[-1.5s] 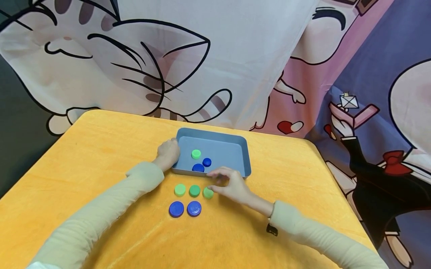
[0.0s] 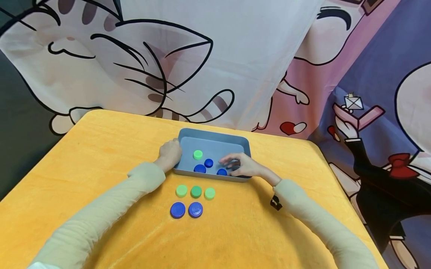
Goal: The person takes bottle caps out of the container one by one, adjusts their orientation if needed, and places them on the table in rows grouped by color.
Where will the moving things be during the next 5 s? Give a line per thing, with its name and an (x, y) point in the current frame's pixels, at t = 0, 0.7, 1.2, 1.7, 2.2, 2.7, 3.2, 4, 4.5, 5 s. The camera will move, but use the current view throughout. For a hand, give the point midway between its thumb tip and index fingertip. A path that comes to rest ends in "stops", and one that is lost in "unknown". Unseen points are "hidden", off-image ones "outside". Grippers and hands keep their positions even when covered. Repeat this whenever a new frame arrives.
medium blue bottle cap: (222, 173) (222, 173) (222, 172) (222, 169) (224, 163) (222, 168) (220, 184) (214, 209) (211, 211) (211, 211)
right hand: (224, 169) (222, 173) (221, 174) (221, 171) (222, 166) (220, 171) (217, 189) (211, 215) (208, 216) (208, 217)

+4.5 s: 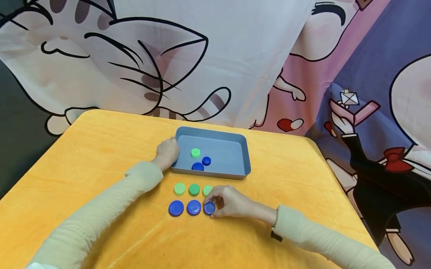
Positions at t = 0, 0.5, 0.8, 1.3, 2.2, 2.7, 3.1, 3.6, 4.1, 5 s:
right hand: (206, 214) (206, 214) (206, 214) (205, 214) (209, 175) (207, 157) (205, 146) (196, 140) (194, 143) (193, 152)

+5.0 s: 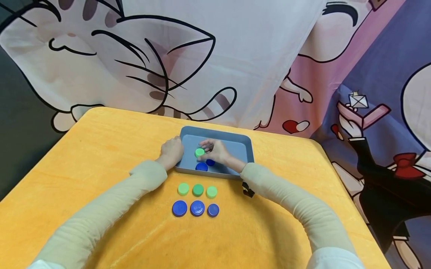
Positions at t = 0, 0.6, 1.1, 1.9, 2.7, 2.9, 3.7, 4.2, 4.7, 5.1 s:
light green bottle cap: (199, 152) (200, 152) (201, 151) (210, 146) (227, 160) (229, 164) (228, 190) (226, 194) stops
right hand: (197, 152) (197, 153) (197, 152) (207, 147) (224, 161) (226, 166) (225, 192) (224, 196) stops

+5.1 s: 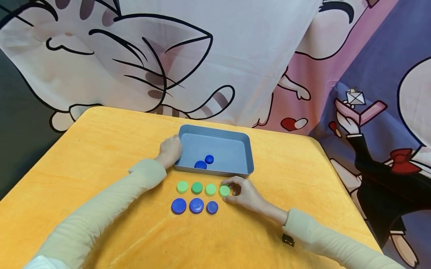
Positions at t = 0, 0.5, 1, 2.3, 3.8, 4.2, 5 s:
right hand: (222, 193) (223, 190) (225, 172) (211, 147) (206, 159) stops

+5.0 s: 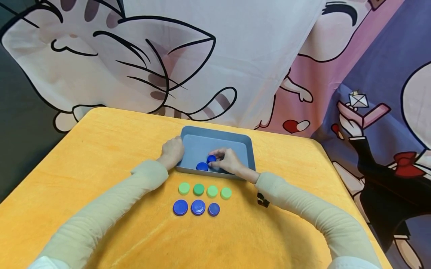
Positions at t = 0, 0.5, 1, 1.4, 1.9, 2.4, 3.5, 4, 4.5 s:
small blue bottle cap: (211, 160) (215, 156) (220, 156) (224, 161) (228, 172) (230, 185) (228, 212) stops
right hand: (208, 161) (212, 158) (217, 158) (222, 163) (224, 175) (226, 188) (224, 216) stops

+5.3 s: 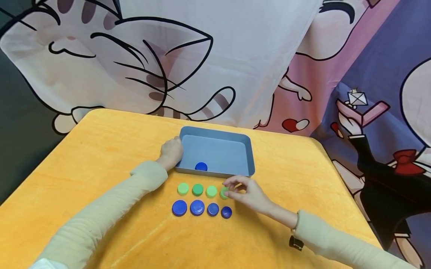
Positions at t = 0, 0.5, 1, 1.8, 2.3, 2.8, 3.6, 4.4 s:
right hand: (224, 191) (221, 170) (215, 158) (207, 157) (202, 162) (200, 166) (200, 168) (203, 166)

